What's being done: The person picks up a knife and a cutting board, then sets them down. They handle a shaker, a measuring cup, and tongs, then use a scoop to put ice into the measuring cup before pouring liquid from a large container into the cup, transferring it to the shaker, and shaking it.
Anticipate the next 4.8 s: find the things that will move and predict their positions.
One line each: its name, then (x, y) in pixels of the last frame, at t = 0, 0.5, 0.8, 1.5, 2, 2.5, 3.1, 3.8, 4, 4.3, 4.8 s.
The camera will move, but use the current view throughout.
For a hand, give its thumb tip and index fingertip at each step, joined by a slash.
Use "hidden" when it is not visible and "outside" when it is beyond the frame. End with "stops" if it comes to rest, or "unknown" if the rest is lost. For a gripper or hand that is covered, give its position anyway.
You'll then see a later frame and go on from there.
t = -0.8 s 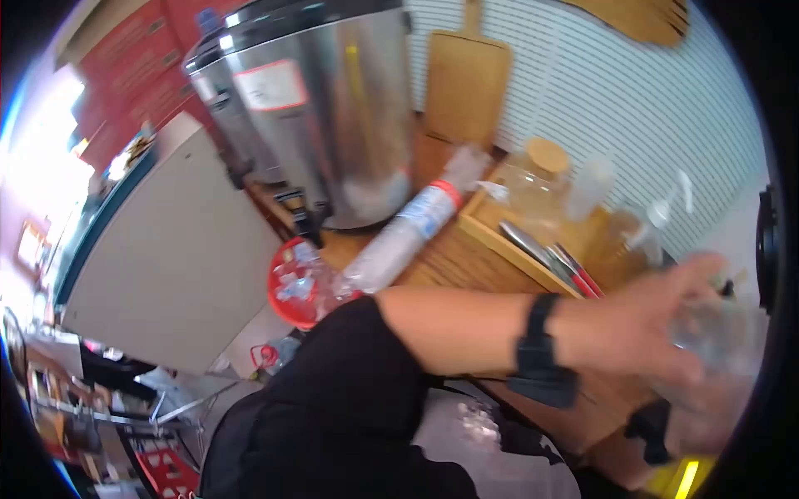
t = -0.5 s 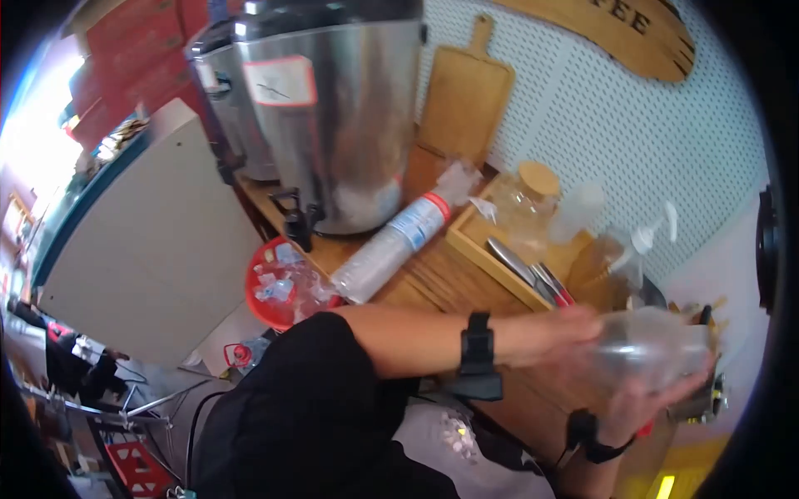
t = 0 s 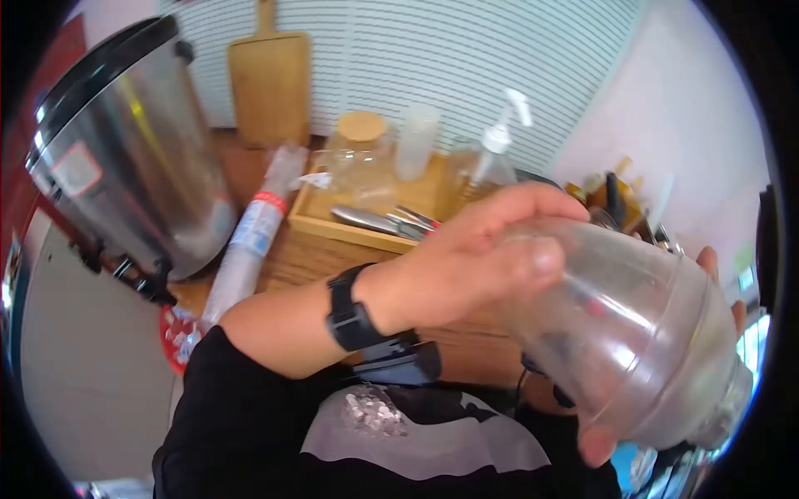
clear plastic shaker cup: (593, 318) (490, 239) (597, 305) (585, 278) (593, 304) (528, 266) (536, 282) (476, 276) (476, 284) (477, 298) (490, 307)
clear domed shaker lid: (697, 374) (567, 249) (681, 374) (677, 284) (684, 393) (605, 263) (610, 286) (514, 230) (517, 239) (516, 266) (535, 274)
left hand: (531, 228)/(559, 216) (471, 191)/(502, 207) (544, 190)/(573, 206) (533, 321)/(563, 221) (546, 328)/(586, 238) (472, 319)/(523, 249) (507, 319)/(530, 238) (466, 301)/(472, 255) (482, 322)/(488, 244) (477, 336)/(481, 260) (495, 342)/(496, 261)
right hand: (508, 301)/(616, 188) (488, 284)/(584, 209) (546, 271)/(602, 197) (598, 319)/(639, 238) (560, 285)/(608, 249) (497, 237)/(535, 206) (518, 289)/(604, 273) (519, 250)/(549, 206) (511, 272)/(548, 208) (505, 292)/(545, 235) (528, 305)/(565, 242)

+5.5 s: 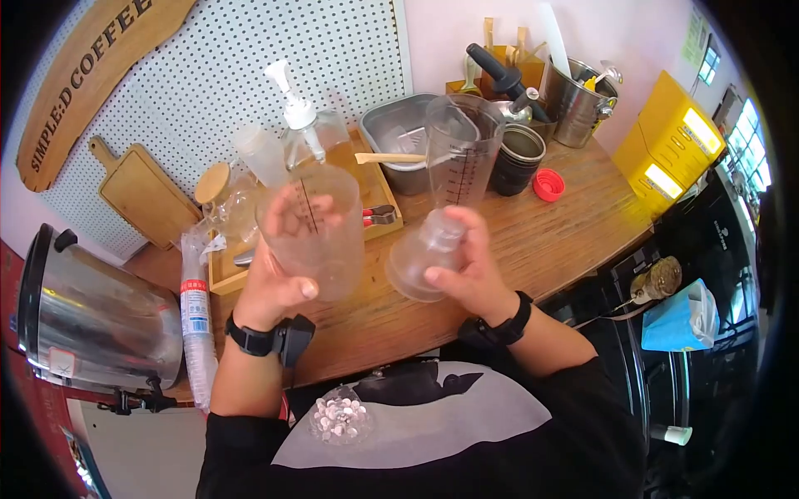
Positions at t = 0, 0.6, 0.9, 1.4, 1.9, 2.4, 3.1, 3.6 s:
clear plastic shaker cup: (315, 235) (385, 104) (400, 92) (436, 85) (481, 94) (296, 223) (333, 281) (330, 280)
clear domed shaker lid: (427, 256) (412, 278) (413, 278) (414, 277) (414, 278) (415, 272) (312, 253) (317, 261)
left hand: (317, 286)/(296, 178) (392, 155)/(359, 62) (395, 144)/(388, 45) (395, 108)/(452, 32) (429, 76)/(475, 47) (308, 252)/(260, 178) (354, 313)/(321, 240) (355, 315)/(321, 252)
right hand: (425, 277)/(443, 209) (412, 293)/(407, 245) (413, 293)/(406, 246) (415, 294)/(408, 248) (414, 296)/(408, 248) (422, 277)/(420, 232) (314, 271)/(301, 217) (334, 285)/(340, 218)

